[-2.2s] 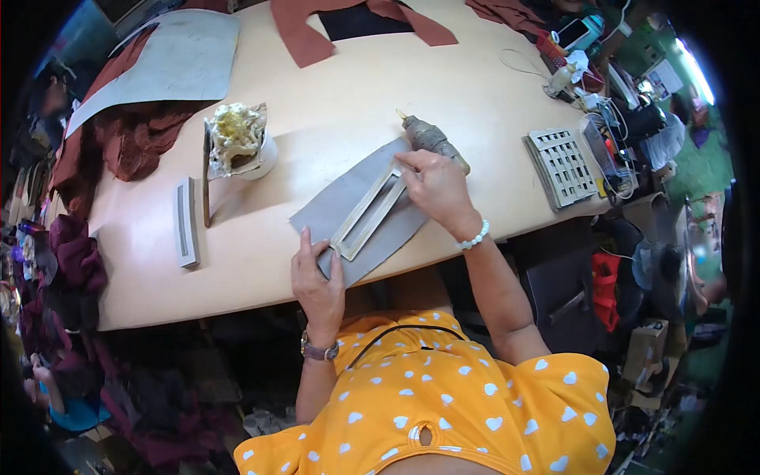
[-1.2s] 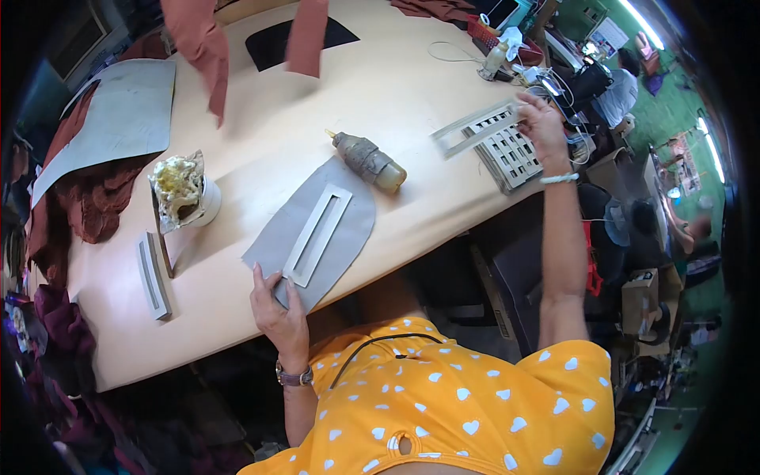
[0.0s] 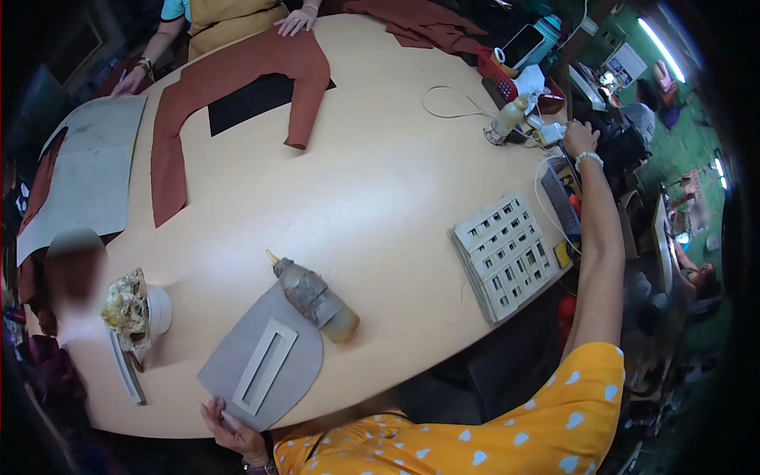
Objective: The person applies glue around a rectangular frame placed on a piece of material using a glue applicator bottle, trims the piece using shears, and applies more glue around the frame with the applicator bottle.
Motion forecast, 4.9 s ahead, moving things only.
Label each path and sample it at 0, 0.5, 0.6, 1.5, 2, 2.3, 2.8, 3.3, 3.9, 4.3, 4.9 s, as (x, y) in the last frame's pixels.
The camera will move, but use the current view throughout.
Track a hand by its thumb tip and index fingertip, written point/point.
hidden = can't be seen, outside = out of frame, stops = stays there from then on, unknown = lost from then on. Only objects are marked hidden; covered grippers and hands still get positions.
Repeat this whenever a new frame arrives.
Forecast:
glue applicator bottle: (315, 299) (315, 299) (315, 299) (315, 299) (315, 299) (315, 299) (315, 299) (315, 299) (312, 300) (361, 314) (335, 332)
left hand: (223, 417)/(198, 402) (222, 418)/(198, 403) (222, 418)/(197, 403) (223, 418)/(197, 404) (224, 419)/(198, 404) (224, 421)/(198, 404) (225, 419)/(200, 405) (232, 413)/(206, 400) (255, 416)/(206, 400) stops
right hand: (571, 134)/(567, 125) (559, 133)/(561, 123) (560, 133)/(562, 123) (523, 121)/(523, 122) (560, 129)/(559, 128) (556, 126)/(554, 123) (555, 126)/(553, 108) (469, 223)/(462, 197) (316, 334)/(343, 301) (392, 340)/(383, 309) (350, 353)/(366, 320)

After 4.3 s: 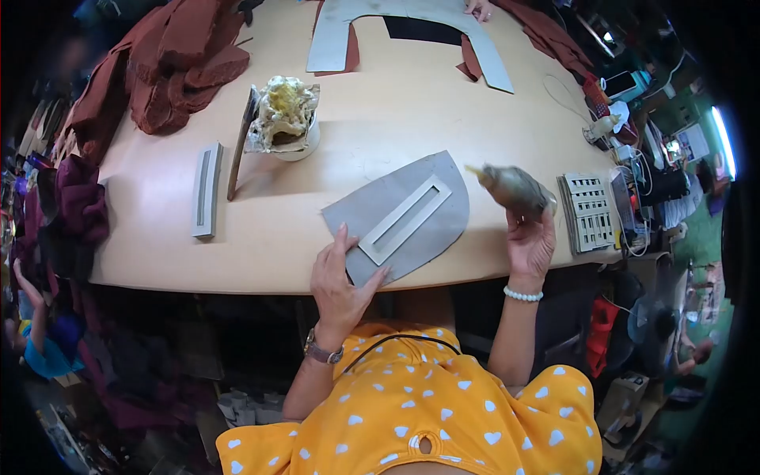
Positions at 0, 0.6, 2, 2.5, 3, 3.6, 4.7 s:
glue applicator bottle: (515, 191) (496, 198) (466, 216) (480, 219) (495, 198) (453, 227) (503, 211)
right hand: (545, 207)/(536, 189) (518, 205)/(527, 190) (482, 223)/(497, 204) (507, 217)/(509, 207) (516, 196)/(525, 191) (471, 226)/(490, 210) (519, 219)/(536, 206)

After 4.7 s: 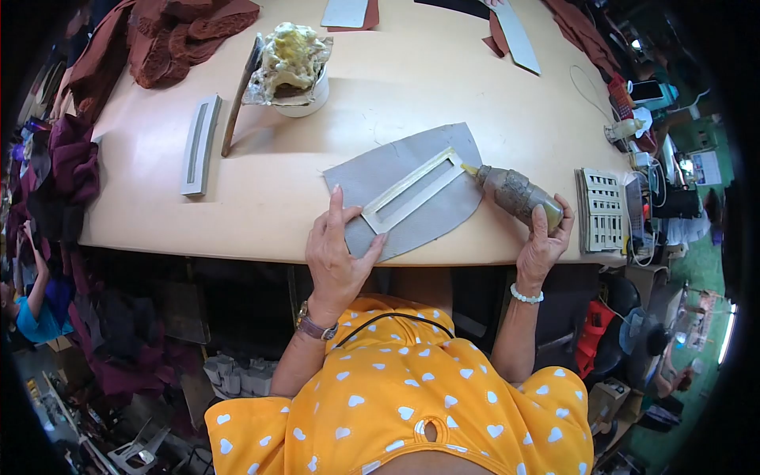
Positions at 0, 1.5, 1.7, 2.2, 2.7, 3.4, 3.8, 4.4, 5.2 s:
glue applicator bottle: (519, 196) (509, 160) (510, 162) (510, 162) (510, 162) (510, 162) (510, 162) (524, 164) (510, 180)
gray rectangular slotted frame: (412, 191) (412, 191) (414, 192) (417, 190) (454, 185) (611, 240) (604, 242) (604, 242) hidden
left hand: (377, 237)/(336, 186) (368, 226)/(339, 187) (367, 227)/(339, 187) (368, 229)/(341, 188) (366, 228)/(342, 189) (365, 224)/(341, 188) (362, 225)/(341, 189) (379, 239)/(344, 192) (375, 236)/(342, 190)
right hand: (537, 207)/(555, 196) (519, 180)/(528, 178) (472, 173)/(471, 163) (471, 170)/(468, 156) (517, 160)/(510, 159) (637, 242)/(635, 243) (629, 230)/(629, 230) (530, 189)/(547, 174) (527, 195)/(550, 180)

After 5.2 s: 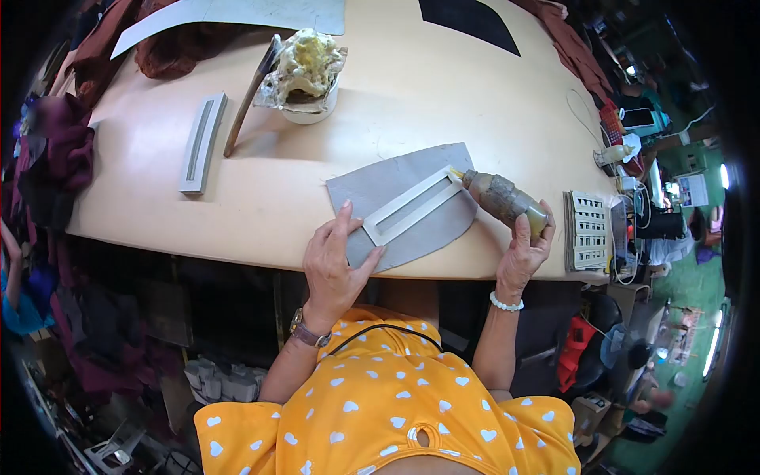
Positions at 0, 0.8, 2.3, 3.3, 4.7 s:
glue applicator bottle: (505, 201) (497, 202) (502, 217) (506, 179) (510, 180)
gray rectangular slotted frame: (413, 205) (413, 205) (413, 205) (413, 205) (619, 205)
right hand: (520, 215)/(541, 202) (512, 214)/(533, 199) (522, 231)/(533, 219) (522, 195)/(529, 191) (629, 241)/(630, 236)

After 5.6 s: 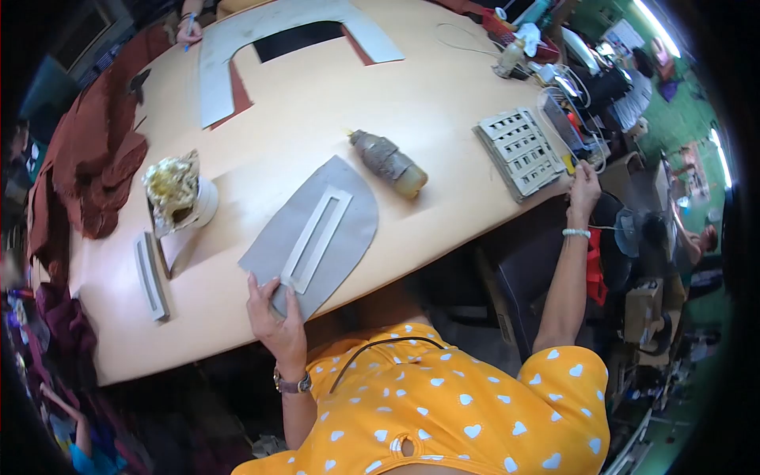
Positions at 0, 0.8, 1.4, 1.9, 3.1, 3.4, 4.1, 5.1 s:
glue applicator bottle: (388, 163) (390, 159) (395, 177) (387, 180) (370, 229) (412, 195) (372, 247) (382, 173)
left hand: (285, 292)/(252, 274) (291, 299)/(305, 265) (293, 298)/(257, 271) (300, 296)/(247, 272) (300, 296)/(234, 274) (299, 295)/(239, 273) (287, 293)/(246, 273) (286, 291)/(242, 272)
right hand: (576, 165)/(574, 160) (401, 181)/(417, 154) (430, 179)/(427, 162) (400, 182)/(418, 160) (397, 222)/(393, 210) (438, 192)/(439, 183) (393, 246)/(405, 224) (345, 204)/(344, 199)

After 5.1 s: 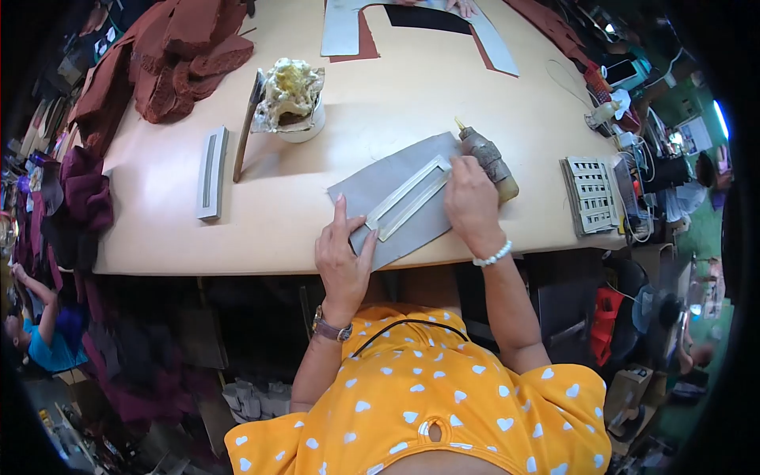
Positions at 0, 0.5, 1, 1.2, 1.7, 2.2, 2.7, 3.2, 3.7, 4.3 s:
glue applicator bottle: (488, 160) (488, 160) (488, 160) (488, 160) (488, 160) (488, 160) (487, 164) (516, 176) (501, 180) (496, 178)
gray rectangular slotted frame: (410, 197) (410, 198) (567, 162) (610, 185) (603, 194) stops
right hand: (456, 175)/(455, 170) (451, 169)/(452, 165) (597, 200)/(597, 193) (615, 225)/(619, 218) (607, 227)/(612, 222) (612, 231)/(620, 226) (491, 186)/(518, 165) (543, 194)/(537, 175) (518, 191)/(531, 180) (514, 181)/(523, 175)

